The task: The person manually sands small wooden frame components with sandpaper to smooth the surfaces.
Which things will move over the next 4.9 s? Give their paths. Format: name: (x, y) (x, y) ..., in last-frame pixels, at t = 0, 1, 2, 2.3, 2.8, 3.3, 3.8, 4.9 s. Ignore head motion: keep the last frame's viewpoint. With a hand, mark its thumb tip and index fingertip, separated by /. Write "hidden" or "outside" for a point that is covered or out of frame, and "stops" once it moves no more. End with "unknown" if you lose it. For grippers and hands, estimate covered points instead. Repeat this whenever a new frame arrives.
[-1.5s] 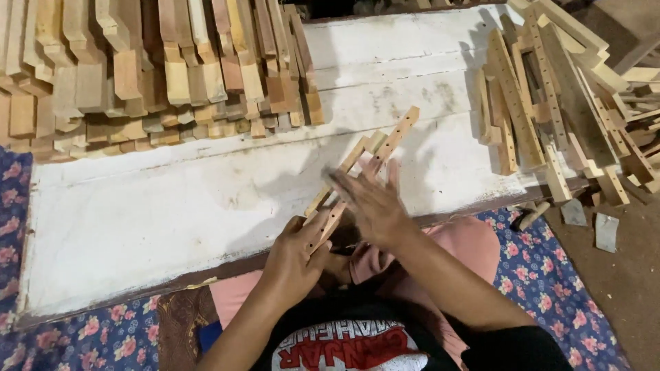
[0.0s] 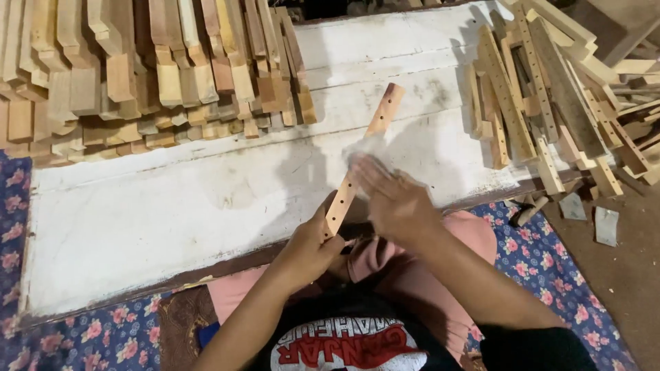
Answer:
pinkish wooden frame with drilled holes: (363, 163) (339, 180) (339, 190) (342, 180) (280, 68) outside (149, 28) (149, 28)
gray sandpaper piece: (362, 158) (346, 217) (409, 151) (363, 195) (329, 69) (264, 12) outside (565, 103)
pale wooden frame with drilled holes: (536, 74) (536, 74) (536, 74) (536, 74) (536, 74) hidden hidden (587, 75)
left hand: (336, 240)/(330, 194) (321, 256)/(339, 232) (325, 260)/(350, 221) (340, 238)/(362, 229) (197, 189)/(172, 148) (148, 95)/(73, 73) (192, 99)/(111, 67) (389, 206)/(386, 169)
right hand: (370, 186)/(356, 167) (362, 241)/(335, 229) (399, 167)/(405, 135) (357, 204)/(369, 212) (299, 82)/(320, 91) (140, 2)/(170, 4) outside (571, 136)/(572, 108)

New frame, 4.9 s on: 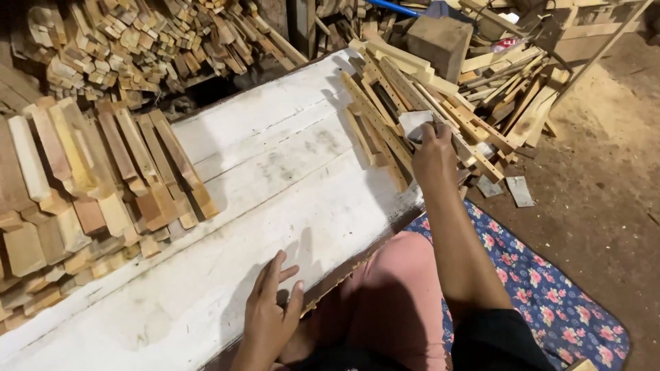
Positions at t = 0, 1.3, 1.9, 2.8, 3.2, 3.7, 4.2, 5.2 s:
gray sandpaper piece: (415, 125) (234, 314) (239, 274) (246, 219) (238, 256) (246, 232) (255, 215) (249, 232)
pale wooden frame with drilled holes: (412, 105) (244, 252) (239, 267) (239, 277) (240, 274) (240, 278) (237, 279) (235, 285)
left hand: (299, 287)/(281, 252) (252, 327)/(238, 290) (256, 333)/(239, 298) (252, 328)/(244, 299) (254, 322)/(246, 296) (253, 322)/(246, 298) (249, 325)/(243, 299) (246, 328)/(244, 306)
right hand: (432, 151)/(422, 126) (252, 338)/(235, 333) (247, 299)/(227, 293) (256, 234)/(240, 226) (249, 269)/(231, 263) (255, 252)/(236, 241) (267, 238)/(249, 224) (263, 252)/(240, 241)

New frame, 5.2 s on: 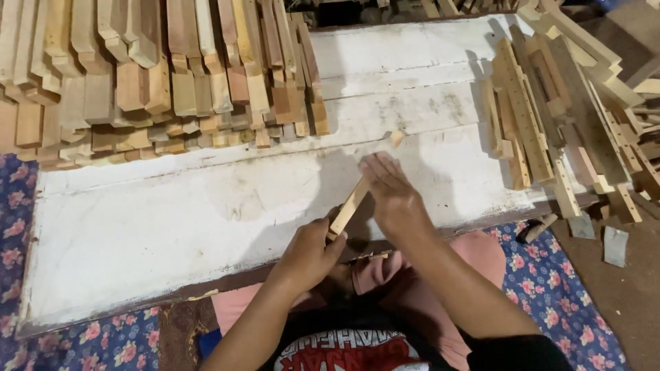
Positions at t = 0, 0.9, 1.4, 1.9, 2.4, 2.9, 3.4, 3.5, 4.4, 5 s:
gray sandpaper piece: (375, 157) (352, 161) (328, 188) (339, 179) (370, 168) hidden hidden hidden (393, 131) (402, 130)
pale wooden frame with drilled holes: (360, 193) (346, 193) (346, 183) (346, 189) (354, 185) (358, 184) (359, 188) (360, 191) (358, 185) (362, 190)
left hand: (340, 236)/(337, 219) (336, 224)/(335, 229) (329, 237)/(331, 229) (327, 239)/(332, 229) (338, 236)/(337, 233) (337, 236)/(335, 237) (338, 239)/(335, 243) (341, 234)/(336, 240) (342, 234)/(342, 228) (342, 244)/(345, 227)
right hand: (379, 180)/(363, 162) (354, 184)/(342, 165) (339, 216)/(323, 201) (351, 201)/(335, 187) (373, 183)/(358, 174) (364, 209)/(347, 203) (359, 215)/(346, 205) (374, 193)/(362, 184) (405, 141)/(387, 129) (413, 155)/(394, 136)

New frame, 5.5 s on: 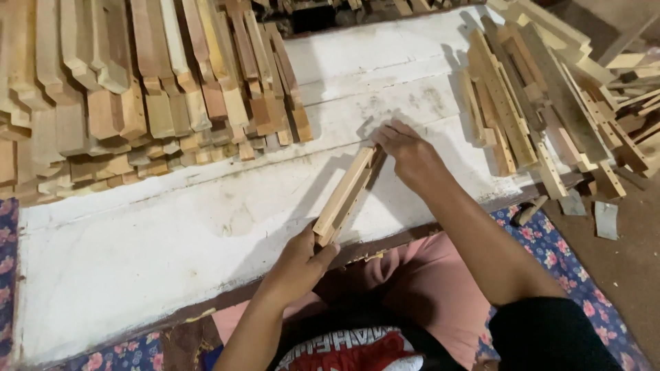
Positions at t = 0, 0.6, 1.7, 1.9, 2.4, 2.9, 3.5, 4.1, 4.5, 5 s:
gray sandpaper piece: (383, 129) (389, 130) (371, 177) (384, 150) (326, 210) (313, 198) (343, 135) (358, 133) (374, 158) (392, 149)
pale wooden frame with drilled holes: (349, 192) (350, 192) (344, 192) (327, 189) (326, 193) (326, 195) (322, 202) (330, 201) (343, 206) (350, 203)
left hand: (331, 249)/(333, 230) (333, 249)/(330, 229) (320, 247)/(318, 232) (293, 249)/(293, 211) (288, 249)/(295, 216) (297, 249)/(296, 222) (296, 252)/(296, 224) (303, 243)/(295, 226) (319, 247)/(309, 224) (319, 245)/(309, 221)
right hand: (400, 153)/(376, 134) (393, 140)/(379, 135) (401, 192)/(368, 181) (410, 170)/(381, 151) (335, 236)/(315, 223) (329, 212)/(311, 207) (346, 146)/(331, 143) (365, 146)/(348, 142) (400, 186)/(372, 164) (408, 171)/(387, 154)

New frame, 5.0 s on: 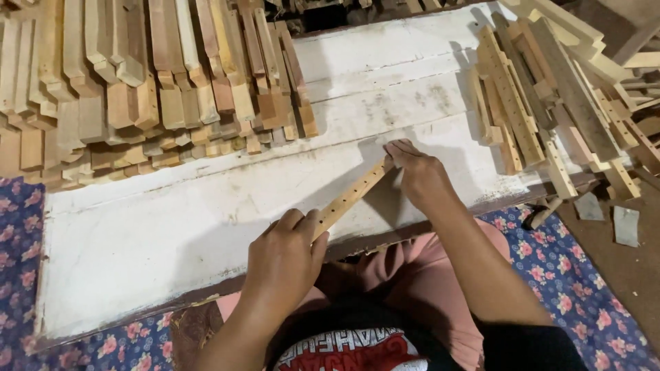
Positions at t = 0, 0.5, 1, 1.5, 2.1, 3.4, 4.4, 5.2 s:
gray sandpaper piece: (393, 145) (394, 143) (385, 142) (401, 154) (400, 204) (385, 143) (375, 137) (400, 146)
pale wooden frame with drilled holes: (350, 196) (351, 199) (343, 198) (321, 182) (345, 154) (350, 195) (347, 193) (359, 195)
left hand: (319, 236)/(310, 213) (318, 240)/(310, 216) (315, 234)/(306, 210) (326, 213)/(240, 149) (323, 204)/(325, 205) (336, 240)/(333, 225) (335, 237)/(331, 222) (333, 247)/(325, 211)
right hand: (409, 167)/(388, 150) (411, 173)/(387, 150) (407, 168)/(380, 142) (388, 184)/(381, 162) (421, 205)/(423, 202) (403, 153)/(387, 138) (388, 157)/(371, 150) (414, 165)/(388, 149)

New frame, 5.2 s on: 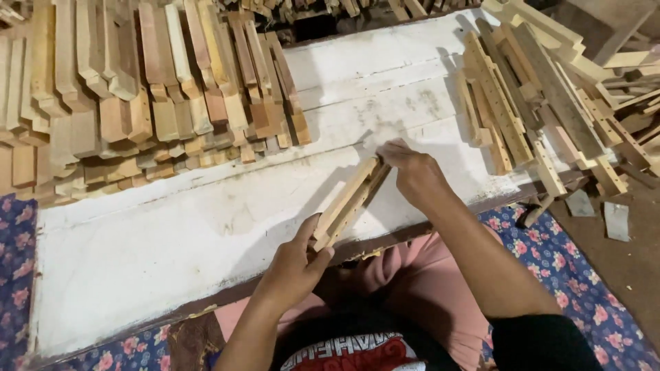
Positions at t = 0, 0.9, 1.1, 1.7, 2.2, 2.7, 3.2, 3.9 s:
gray sandpaper piece: (390, 149) (369, 150) (363, 153) (372, 153) (376, 164) (382, 170) (384, 168) (384, 176)
pale wooden frame with drilled holes: (351, 200) (349, 205) (347, 205) (352, 209) (354, 211) (357, 220) stops
left hand: (326, 253)/(317, 217) (320, 257)/(318, 226) (323, 254)/(319, 223) (323, 260)/(321, 229) stops
right hand: (405, 168)/(379, 153) (399, 168)/(379, 147) (392, 167)/(374, 151) (401, 182)/(386, 159) (404, 189)/(386, 166) (408, 191)/(399, 167) (407, 191)/(402, 165) (401, 205)/(385, 190)

